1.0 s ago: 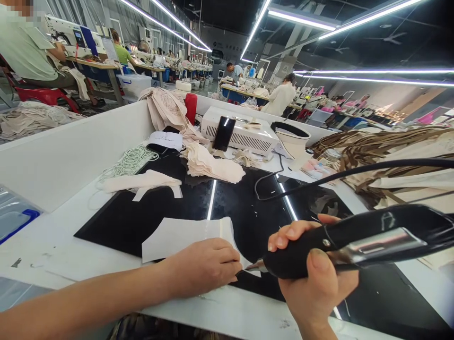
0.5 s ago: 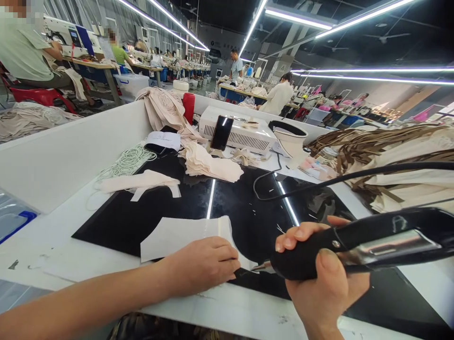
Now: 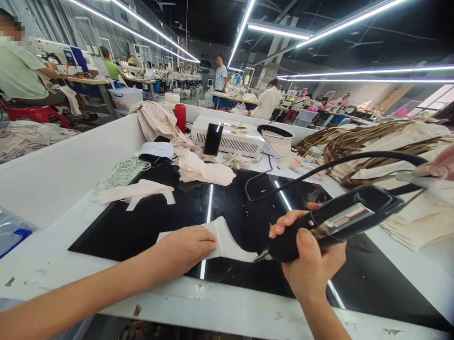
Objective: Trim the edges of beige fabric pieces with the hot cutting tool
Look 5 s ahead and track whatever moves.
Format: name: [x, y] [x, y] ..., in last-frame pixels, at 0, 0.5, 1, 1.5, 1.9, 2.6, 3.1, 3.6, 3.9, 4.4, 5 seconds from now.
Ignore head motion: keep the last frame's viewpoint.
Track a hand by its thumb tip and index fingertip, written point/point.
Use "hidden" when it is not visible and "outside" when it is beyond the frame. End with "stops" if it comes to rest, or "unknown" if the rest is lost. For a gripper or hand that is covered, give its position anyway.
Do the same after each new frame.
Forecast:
black hot cutting tool: [333, 224] [316, 206] [320, 210] [313, 210] [316, 218] [310, 222] [322, 215] [317, 223] [320, 230] [307, 227] [270, 186]
beige fabric piece: [216, 238] [212, 281] [209, 276] [207, 282] [206, 285] [205, 286] [215, 259] [209, 262] [205, 264] [201, 268] [203, 268]
left hand: [213, 252]/[218, 256] [231, 261]/[230, 257] [231, 270]/[239, 252] [232, 268]/[238, 254] [233, 266]/[237, 253] [229, 269]/[234, 246] [206, 256]/[215, 257] [209, 237]/[225, 238] [209, 236]/[219, 240] [208, 242]/[219, 242] [210, 241]/[219, 243]
right hand: [296, 223]/[310, 207] [280, 208]/[292, 197] [283, 213]/[294, 201] [278, 213]/[289, 200] [279, 219]/[288, 206] [276, 225]/[285, 210] [283, 216]/[293, 202] [281, 226]/[290, 211] [283, 229]/[293, 214] [279, 222]/[291, 209] [244, 186]/[259, 179]

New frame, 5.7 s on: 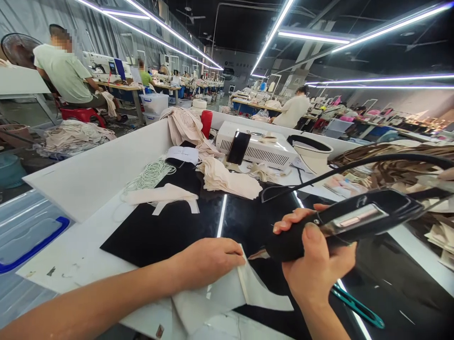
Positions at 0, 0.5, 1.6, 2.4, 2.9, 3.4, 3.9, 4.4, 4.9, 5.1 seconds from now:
black hot cutting tool: [344, 225] [345, 232] [354, 243] [448, 294] outside [418, 285] [401, 274] [453, 254] stops
beige fabric piece: [226, 291] [226, 290] [228, 298] [240, 298] [231, 281] [228, 279] [229, 277] [232, 301] [235, 274] [238, 190]
left hand: [234, 261]/[244, 266] [234, 263]/[242, 266] [237, 276]/[244, 281] [253, 292]/[253, 295] [253, 302]/[257, 304] [249, 300]/[256, 303] [252, 303]/[258, 306] [254, 282]/[253, 281] [255, 219]/[256, 218] [231, 164]/[234, 161]
right hand: [300, 218]/[318, 210] [304, 221]/[320, 213] [305, 231]/[321, 220] [361, 268]/[377, 251] [364, 270]/[378, 254] [341, 257]/[358, 244] [330, 254]/[347, 241] [384, 287]/outside [245, 270]/[239, 255] [247, 197]/[245, 196]

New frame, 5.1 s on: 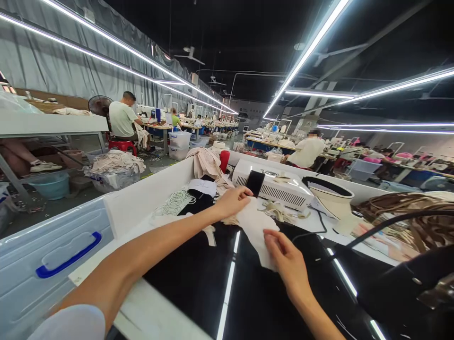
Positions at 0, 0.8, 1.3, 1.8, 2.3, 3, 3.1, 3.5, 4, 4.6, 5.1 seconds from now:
beige fabric piece: [255, 227] [245, 214] [249, 217] stops
beige fabric piece: [186, 223] [186, 223] [198, 229] [188, 231] [204, 322] outside outside outside [263, 320] [259, 307] [261, 309]
left hand: [249, 200]/[251, 197] [221, 203]/[217, 205] [200, 226]/[198, 227] [198, 215]/[193, 222] [258, 291]/[228, 281] [251, 314]/[231, 307] [248, 307]/[227, 308] [238, 298]/[220, 309] outside/[260, 316] outside/[259, 328] outside/[259, 330]
right hand: [265, 235]/[263, 233] [261, 217]/[262, 214] [247, 258]/[243, 255] [233, 289]/[230, 287] [230, 309]/[212, 284] outside outside outside [279, 288]/[262, 276] outside/[274, 333] unknown

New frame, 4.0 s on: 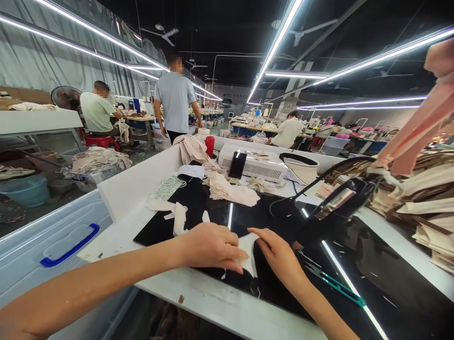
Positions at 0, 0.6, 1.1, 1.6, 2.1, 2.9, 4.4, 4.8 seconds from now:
black hot cutting tool: [337, 205] [337, 205] [337, 205] [319, 209] [295, 213] [281, 212] [282, 213] [289, 212]
beige fabric piece: [243, 253] [240, 248] [242, 248] [240, 244] [240, 240] stops
left hand: [244, 270]/[242, 255] [237, 279]/[243, 265] [241, 273]/[243, 266] [253, 277]/[245, 277] [252, 274]/[249, 278] [257, 273]/[253, 276] [246, 271]/[253, 280] [246, 270]/[254, 280]
right hand: [258, 237]/[245, 232] [273, 272]/[253, 265] unknown

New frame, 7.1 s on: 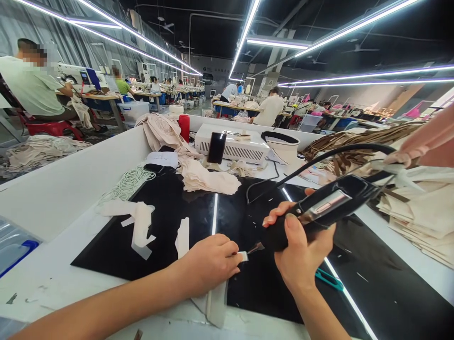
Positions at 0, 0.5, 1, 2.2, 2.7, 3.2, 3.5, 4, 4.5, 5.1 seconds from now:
black hot cutting tool: [318, 210] [313, 209] [320, 216] [317, 215] [305, 211] [300, 210] [306, 211] [310, 218] [321, 218] [318, 222]
left hand: [238, 271]/[239, 261] [238, 268]/[239, 260] [239, 267]/[240, 260] [224, 267]/[230, 267] [227, 269]/[228, 268] [226, 271]/[228, 266] [226, 271]/[229, 266] [225, 268]/[229, 266] [226, 268]/[229, 266] [212, 262]/[227, 260]
right hand: [283, 210]/[306, 192] [278, 209]/[300, 192] [285, 216]/[308, 197] [281, 214]/[308, 196] [269, 211]/[293, 191] [266, 209]/[290, 190] [271, 209]/[296, 192] [274, 220]/[298, 199] [280, 219]/[305, 200] [279, 221]/[308, 201]

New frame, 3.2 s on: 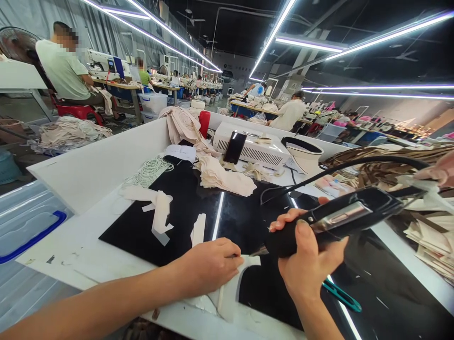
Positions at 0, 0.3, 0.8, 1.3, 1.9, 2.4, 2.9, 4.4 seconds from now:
black hot cutting tool: [335, 221] [341, 223] [348, 232] [361, 233] [355, 237] [373, 265] [372, 271] [363, 270]
beige fabric piece: [227, 285] [227, 286] [227, 285] [227, 285] [225, 283] [218, 278] [216, 260] [217, 259]
left hand: [238, 269]/[240, 265] [238, 268]/[241, 264] [238, 266]/[241, 265] [239, 266]/[241, 265] [225, 258]/[241, 259] [217, 262]/[229, 270] [227, 277]/[229, 274] [228, 312]/[238, 282]
right hand: [296, 215]/[323, 200] [301, 216]/[329, 203] [306, 227]/[333, 209] [311, 227]/[341, 211] [309, 229]/[344, 213] [314, 247]/[359, 234] [312, 254]/[355, 241] [304, 255]/[347, 237]

